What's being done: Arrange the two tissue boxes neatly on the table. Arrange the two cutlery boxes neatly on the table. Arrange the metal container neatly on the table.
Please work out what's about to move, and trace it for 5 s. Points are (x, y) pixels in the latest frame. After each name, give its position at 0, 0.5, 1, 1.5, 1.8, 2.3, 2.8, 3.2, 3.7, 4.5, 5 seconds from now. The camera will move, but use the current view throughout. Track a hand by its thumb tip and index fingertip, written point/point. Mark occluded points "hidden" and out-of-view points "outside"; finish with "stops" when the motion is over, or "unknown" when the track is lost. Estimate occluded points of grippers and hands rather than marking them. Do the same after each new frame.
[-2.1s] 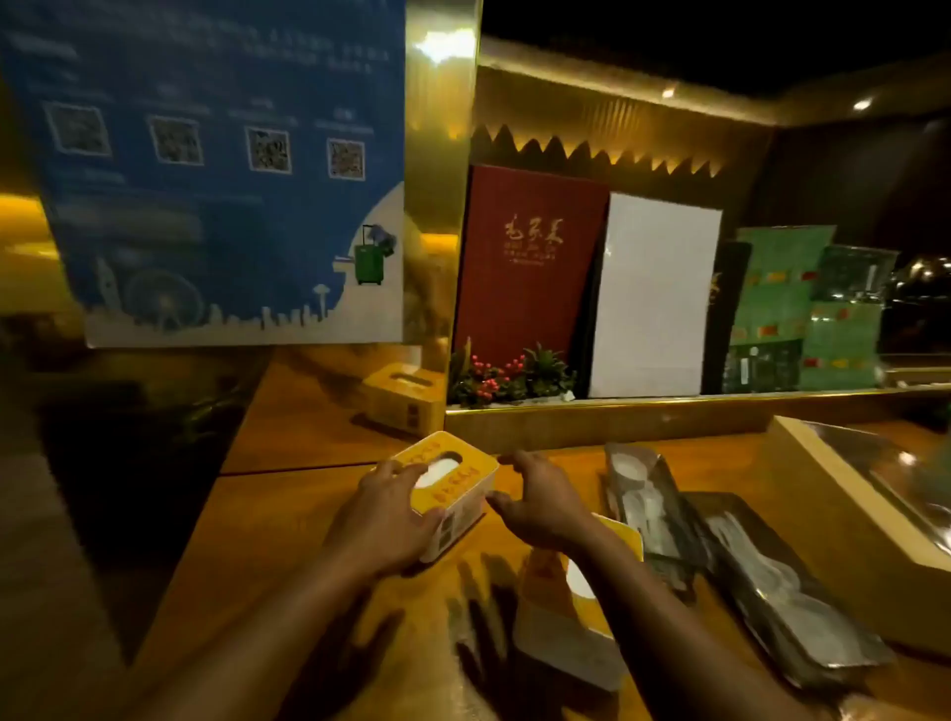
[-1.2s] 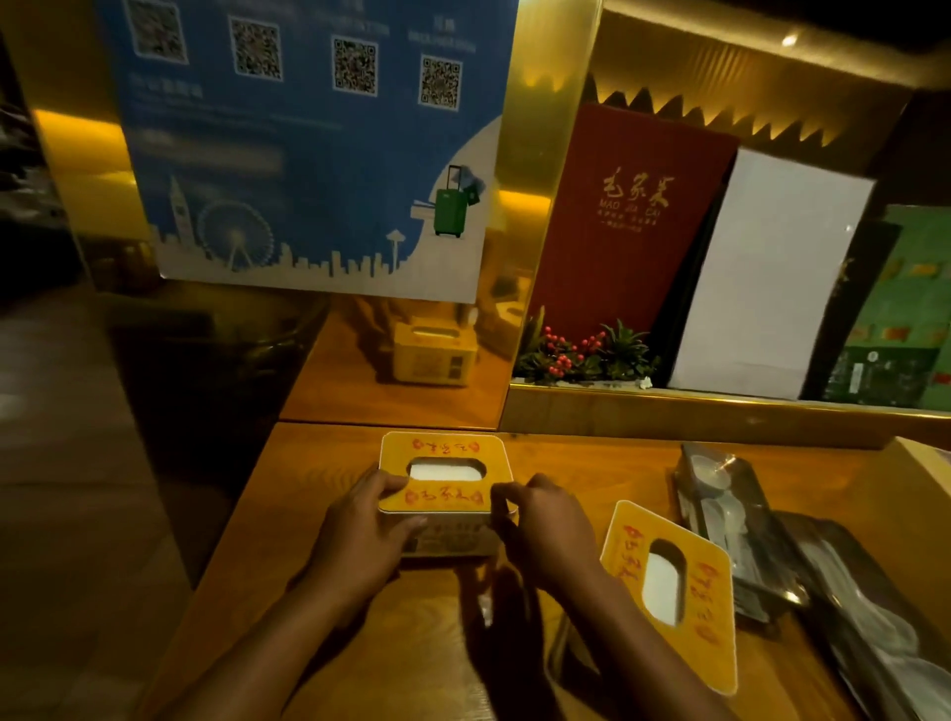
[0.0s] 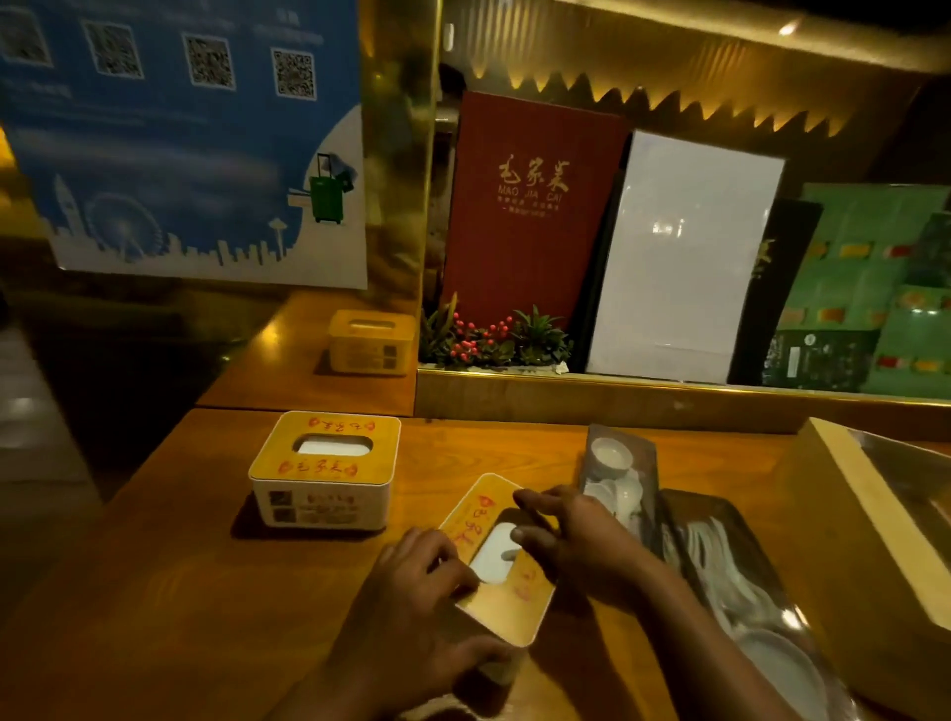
white tissue box with yellow lid: (490, 572) (486, 531) (479, 528) (470, 525) stops
gray cutlery box with spoons and small cup: (620, 483) (620, 483) (620, 483) (607, 505) (602, 515) (591, 509) stops
gray cutlery box with spoons and dish: (740, 610) (740, 610) (740, 610) (740, 610) (740, 610) (723, 597) (702, 545) (707, 542) (701, 548) stops
tan clear-lidded container of metal ladles: (877, 557) (877, 557) (877, 557) (877, 557) (877, 557) (877, 557) (877, 557) (877, 557) (938, 582) (825, 501) (801, 495)
left hand: (514, 657)/(484, 590) (456, 572)/(441, 515) (445, 556)/(415, 501) (583, 617)/(582, 570) (661, 661)/(610, 558) (677, 653)/(644, 593) (767, 618)/(720, 565) (748, 607)/(710, 563) outside outside/(845, 468) (877, 514)/(831, 466)
right hand: (512, 529)/(514, 486) (511, 554)/(529, 474) (512, 563)/(536, 488) (611, 581)/(607, 512) (618, 608)/(603, 529) (775, 714)/(737, 573) (769, 647)/(743, 552) (792, 659)/(759, 555) outside outside (942, 564)/(949, 548)

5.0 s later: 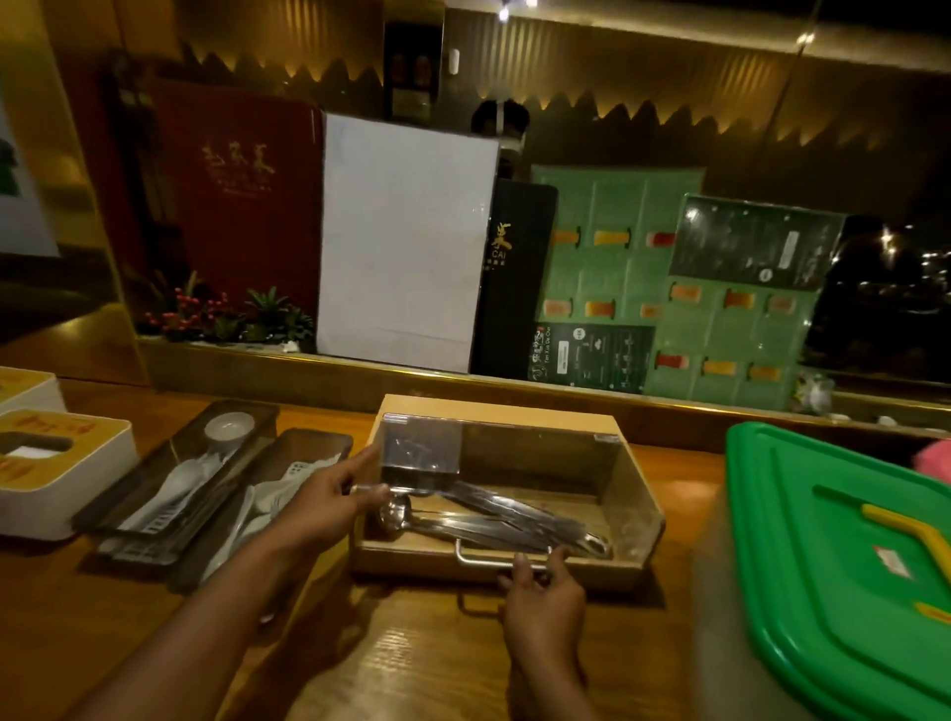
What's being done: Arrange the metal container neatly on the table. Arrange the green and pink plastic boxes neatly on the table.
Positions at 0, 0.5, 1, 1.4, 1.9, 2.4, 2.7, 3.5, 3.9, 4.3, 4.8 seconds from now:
tan clear-lidded container of metal ladles: (502, 491) (489, 497) (478, 498) (481, 477) stops
plastic box with green lid: (840, 587) (840, 587) (840, 587) (840, 587) (865, 623) (811, 548) (805, 546) stops
plastic box with pink lid: (936, 461) (936, 461) (936, 461) (936, 461) (936, 461) (936, 461) (936, 461) outside outside outside outside
left hand: (387, 486)/(379, 437) (361, 491)/(365, 439) (357, 485)/(349, 448) (726, 627)/(706, 555) outside/(874, 634) (949, 644)/(842, 559) (916, 623)/(833, 546) outside outside outside outside
right hand: (520, 559)/(564, 547) (498, 568)/(547, 553) (557, 628)/(574, 561) outside outside outside outside outside outside outside outside

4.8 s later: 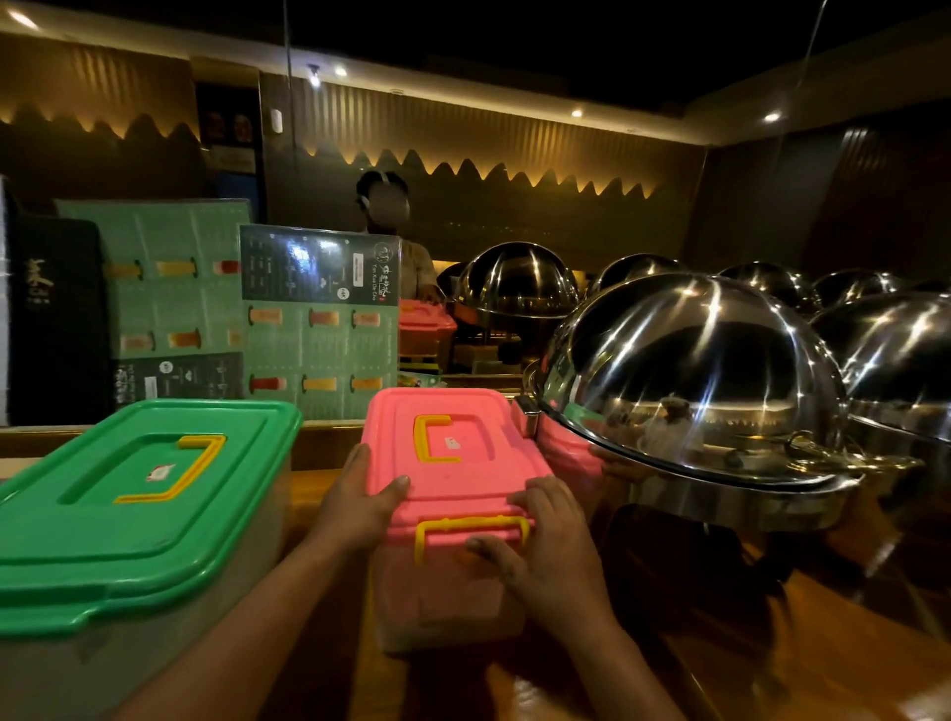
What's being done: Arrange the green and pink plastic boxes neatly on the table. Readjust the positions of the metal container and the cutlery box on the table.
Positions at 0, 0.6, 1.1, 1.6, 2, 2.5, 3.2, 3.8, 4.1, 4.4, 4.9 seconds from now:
tan clear-lidded container of metal ladles: outside outside outside outside outside outside outside outside outside outside (1, 569)
plastic box with green lid: (131, 543) (131, 543) (136, 544) (207, 524) (258, 507) (264, 497) (294, 489) stops
left hand: (408, 478)/(372, 440) (391, 466)/(374, 443) (32, 523)/(8, 483) (113, 511)/(97, 468) (178, 489)/(158, 450) (185, 479)/(154, 438) (70, 483)/(74, 452) outside outside outside outside
right hand: (470, 535)/(509, 506) (443, 518)/(476, 477) (76, 640)/(179, 544) (218, 573)/(271, 514) (285, 540)/(326, 491) (274, 533)/(319, 489) (160, 536)/(181, 497) outside outside outside/(45, 540) (71, 609)/(109, 562)

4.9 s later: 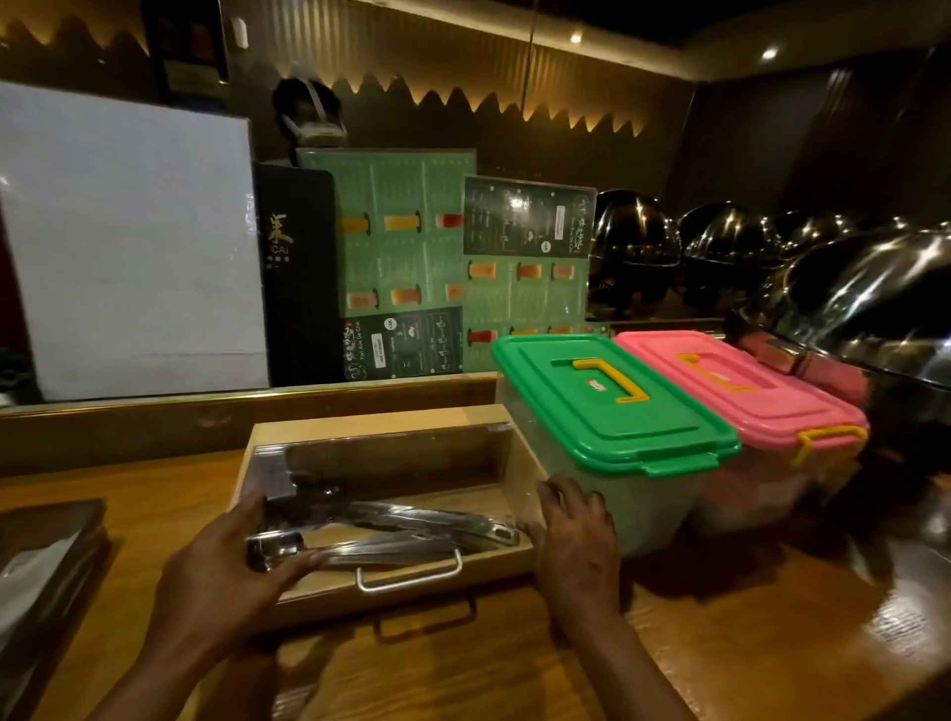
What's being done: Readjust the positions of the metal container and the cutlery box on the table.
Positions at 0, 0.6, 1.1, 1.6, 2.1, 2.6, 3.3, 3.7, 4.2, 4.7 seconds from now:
gray cutlery box with spoons and small cup: outside outside outside outside outside outside outside outside outside (27, 607)
gray cutlery box with spoons and dish: (37, 587) (37, 587) (37, 587) outside (97, 600) (178, 581) stops
tan clear-lidded container of metal ladles: (394, 513) (403, 506) (425, 499) stops
left hand: (327, 560)/(277, 485) (333, 556)/(281, 485) (237, 582)/(194, 502) outside (86, 625)/(81, 547) (159, 598)/(161, 532) (50, 615)/(62, 542) outside outside outside/(9, 540)
right hand: (524, 535)/(541, 496) (533, 521)/(547, 492) (406, 593)/(401, 566) outside (123, 708)/(145, 627) (186, 676)/(221, 621) (69, 696)/(89, 625) outside outside outside/(9, 649)

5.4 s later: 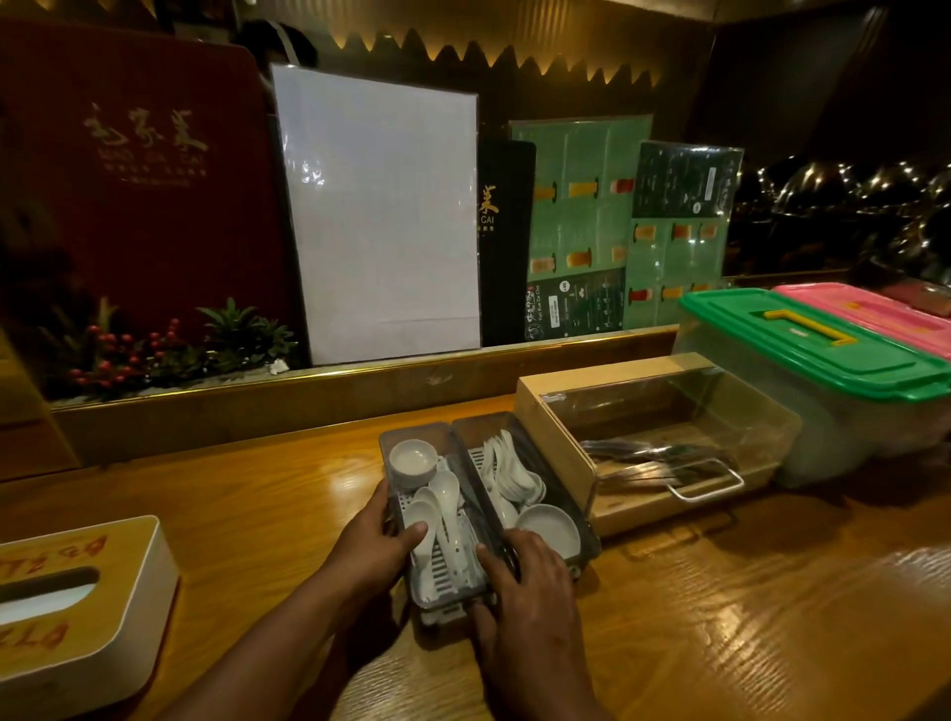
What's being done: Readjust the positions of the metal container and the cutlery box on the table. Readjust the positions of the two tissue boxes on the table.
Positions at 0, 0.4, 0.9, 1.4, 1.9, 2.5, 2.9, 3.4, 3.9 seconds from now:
white tissue box with yellow lid: outside outside outside outside outside outside outside (63, 542) (148, 516)
white tissue box with yellow lid: (71, 617) (71, 617) (61, 619) (246, 520) (317, 482) (328, 478) stops
left hand: (423, 525)/(406, 468) (392, 520)/(359, 467) (16, 593)/outside (189, 532)/(162, 482) (277, 486)/(254, 442) (98, 502)/(98, 463) outside outside (90, 517)/(69, 462)
right hand: (460, 636)/(475, 555) (393, 616)/(410, 547) (70, 690)/(93, 592) (281, 534)/(304, 496) (352, 493)/(374, 459) (114, 550)/(137, 514) outside (96, 570)/(129, 520) (167, 546)/(202, 507)

